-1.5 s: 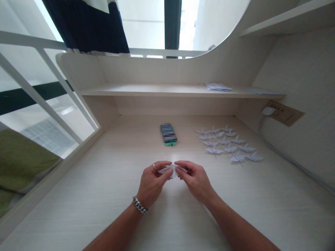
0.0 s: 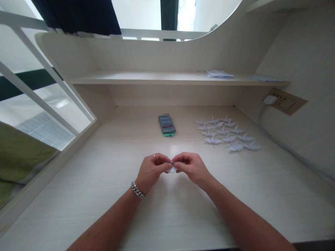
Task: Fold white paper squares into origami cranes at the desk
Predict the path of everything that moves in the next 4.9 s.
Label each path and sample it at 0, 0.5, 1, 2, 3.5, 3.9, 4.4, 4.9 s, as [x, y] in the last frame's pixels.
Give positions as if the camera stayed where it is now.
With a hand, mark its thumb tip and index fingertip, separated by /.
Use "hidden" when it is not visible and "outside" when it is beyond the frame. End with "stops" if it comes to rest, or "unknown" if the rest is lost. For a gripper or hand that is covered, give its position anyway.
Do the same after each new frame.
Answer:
right hand: [172, 164]/[171, 163] [172, 164]/[172, 162] [172, 165]/[172, 162] [172, 162]/[174, 162] [174, 162]/[178, 160] [175, 161]/[178, 158] [176, 167]/[177, 164] [175, 166]/[177, 163]

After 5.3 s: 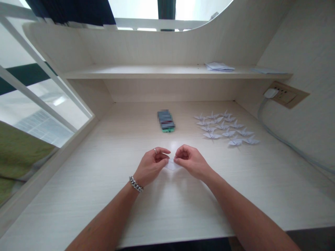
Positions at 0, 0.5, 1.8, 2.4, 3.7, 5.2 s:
white folded origami paper: [172, 163] [171, 154] [171, 157] [171, 160] [174, 163] [172, 161]
left hand: [170, 161]/[170, 154] [171, 154]/[169, 154] [171, 157]/[170, 155] [173, 159]/[172, 158] [173, 162]/[173, 161] [170, 161]/[171, 156]
right hand: [174, 160]/[176, 157] [173, 155]/[176, 148] [173, 156]/[171, 153] [172, 159]/[171, 158] [173, 158]/[174, 158] [174, 160]/[174, 158]

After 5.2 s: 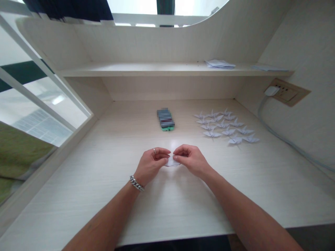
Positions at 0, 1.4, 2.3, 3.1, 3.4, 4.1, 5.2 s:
white folded origami paper: [171, 160] [172, 160] [174, 154] [173, 153] [168, 155] [167, 159] [173, 162]
right hand: [174, 159]/[173, 157] [176, 157]/[176, 153] [179, 150]/[179, 146] [171, 152]/[169, 153] [169, 155]/[168, 158] [170, 114]/[168, 119] [173, 160]/[173, 159]

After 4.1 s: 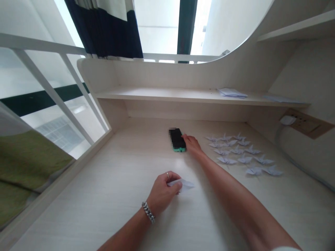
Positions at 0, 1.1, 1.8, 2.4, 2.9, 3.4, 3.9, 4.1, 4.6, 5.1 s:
white folded origami paper: [182, 184] [190, 189] [190, 191] [190, 188] [189, 188] [189, 188] [188, 191] [189, 192] [189, 193] [189, 177]
left hand: [181, 184]/[181, 183] [191, 188]/[190, 187] [190, 189]/[189, 189] [191, 186]/[187, 183] [189, 189]/[188, 180] [188, 185]/[185, 182] [189, 189]/[186, 184] [189, 190]/[185, 185] [189, 192]/[187, 186] [193, 187]/[189, 183]
right hand: [184, 134]/[181, 138] [190, 187]/[189, 186] [191, 189]/[190, 187] [193, 186]/[190, 184] [192, 186]/[189, 189] [194, 181]/[191, 186] [191, 189]/[190, 193] [195, 191]/[190, 196] [192, 191]/[191, 196] [194, 177]/[192, 181]

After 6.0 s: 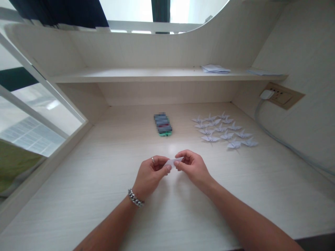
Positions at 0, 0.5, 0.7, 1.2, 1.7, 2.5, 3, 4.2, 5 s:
white folded origami paper: [172, 162] [171, 166] [172, 168] [173, 173] [171, 170] [171, 170] [172, 169] [173, 170] [176, 164]
right hand: [174, 162]/[176, 158] [172, 166]/[172, 167] [172, 169]/[172, 169] [174, 171]/[173, 169] [173, 170]/[171, 169] [174, 166]/[173, 171] [175, 167]/[175, 170] [178, 166]/[176, 170] [182, 162]/[181, 166]

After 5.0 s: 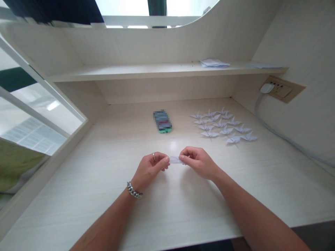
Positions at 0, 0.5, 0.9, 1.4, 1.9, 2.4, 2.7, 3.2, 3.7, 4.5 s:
white folded origami paper: [175, 160] [171, 157] [169, 157] [171, 157] [171, 158] [170, 159] [170, 158] [169, 155] [169, 152] [170, 151]
left hand: [169, 159]/[169, 162] [174, 163]/[172, 160] [169, 158]/[168, 159] [171, 159]/[170, 159] [172, 160]/[173, 159] [169, 159]/[167, 155] stops
right hand: [181, 157]/[181, 161] [174, 157]/[174, 161] [174, 157]/[173, 157] [174, 158]/[174, 158] [173, 159]/[172, 159] [173, 161]/[171, 162] [172, 160]/[170, 162] [172, 158]/[170, 158] stops

